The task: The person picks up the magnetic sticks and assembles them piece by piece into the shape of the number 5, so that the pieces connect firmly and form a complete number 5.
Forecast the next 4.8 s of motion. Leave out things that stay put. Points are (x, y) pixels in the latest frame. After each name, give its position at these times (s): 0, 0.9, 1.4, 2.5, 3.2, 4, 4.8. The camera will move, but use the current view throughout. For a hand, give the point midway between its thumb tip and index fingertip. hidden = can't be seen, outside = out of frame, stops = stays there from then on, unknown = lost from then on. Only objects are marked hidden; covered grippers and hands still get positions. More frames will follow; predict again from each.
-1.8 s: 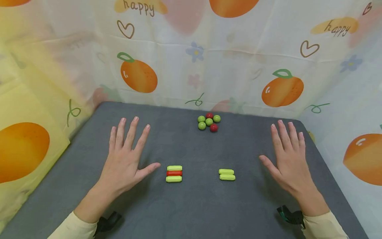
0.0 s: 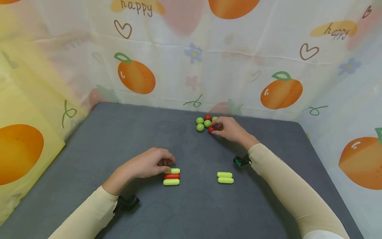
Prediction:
yellow-green magnetic stick: (173, 171) (174, 164) (186, 146) (198, 140) stops
red magnetic ball: (212, 130) (213, 131) (213, 135) (209, 141) stops
green magnetic ball: (200, 127) (200, 127) (200, 127) (200, 127) (200, 127) (198, 129) (191, 124)
left hand: (169, 167) (168, 166) (180, 147) (193, 140) (194, 136) (198, 128) (190, 126)
right hand: (207, 130) (208, 132) (208, 136) (204, 143) stops

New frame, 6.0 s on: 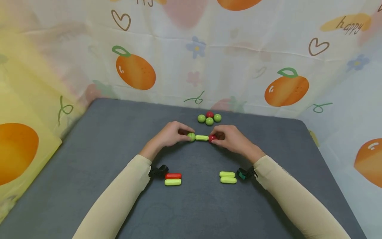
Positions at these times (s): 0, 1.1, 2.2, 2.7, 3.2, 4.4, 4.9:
yellow-green magnetic stick: (227, 174) (227, 174) (224, 165) (207, 153) (193, 146) stops
right hand: (207, 140) (224, 165) (220, 164) (203, 155) (189, 146) (187, 150) (198, 131)

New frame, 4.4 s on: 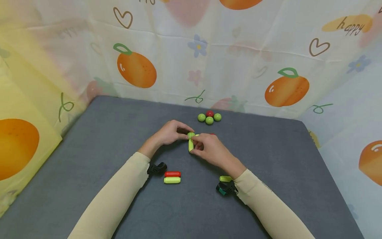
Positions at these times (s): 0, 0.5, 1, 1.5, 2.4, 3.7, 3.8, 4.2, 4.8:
green magnetic ball: (209, 120) (209, 120) (209, 120) (209, 120) (209, 124) (209, 133) (209, 134) (203, 145) (194, 159)
right hand: (187, 148) (198, 130) (209, 112) (205, 119) (205, 123) (206, 133) (206, 135) (200, 147) (191, 159)

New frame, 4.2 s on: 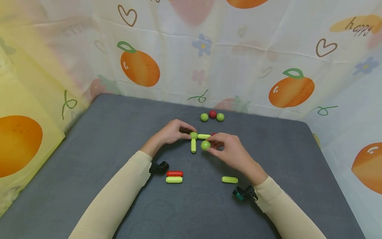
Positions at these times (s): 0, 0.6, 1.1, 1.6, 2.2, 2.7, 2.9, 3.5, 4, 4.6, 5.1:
green magnetic ball: (205, 145) (196, 159) stops
yellow-green magnetic stick: (230, 180) (230, 180) (230, 180) (230, 180) (230, 180) (230, 180) (230, 180) (230, 179) (228, 176) (224, 168) (210, 155)
left hand: (191, 135) (191, 134) (191, 135) (191, 135) (191, 135) (188, 135) (188, 143) (191, 157) stops
right hand: (203, 147) (193, 159) (191, 158) (190, 158) (191, 158) (215, 150) (225, 157) (223, 179) (223, 178) (218, 170) (206, 157)

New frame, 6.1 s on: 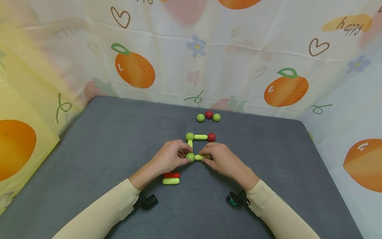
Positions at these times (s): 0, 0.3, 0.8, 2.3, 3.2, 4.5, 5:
green magnetic ball: (216, 118) (216, 118) (216, 118) (220, 118) (223, 148) (213, 157) (211, 156)
right hand: (197, 159) (197, 157) (214, 121) (216, 119) (219, 149) (208, 157) (208, 153)

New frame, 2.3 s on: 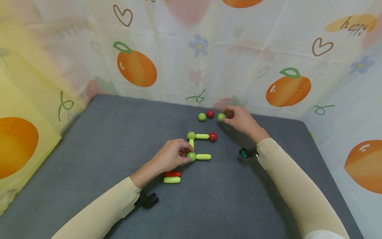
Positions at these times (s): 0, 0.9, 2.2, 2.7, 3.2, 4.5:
green magnetic ball: (221, 118) (225, 147) (214, 157) stops
yellow-green magnetic stick: (172, 180) (172, 180) (172, 180) (172, 180) (172, 180) (181, 193)
left hand: (190, 158) (190, 157) (189, 156) (187, 155) (175, 165) (180, 195)
right hand: (217, 118) (220, 148) (209, 156) (209, 153) stops

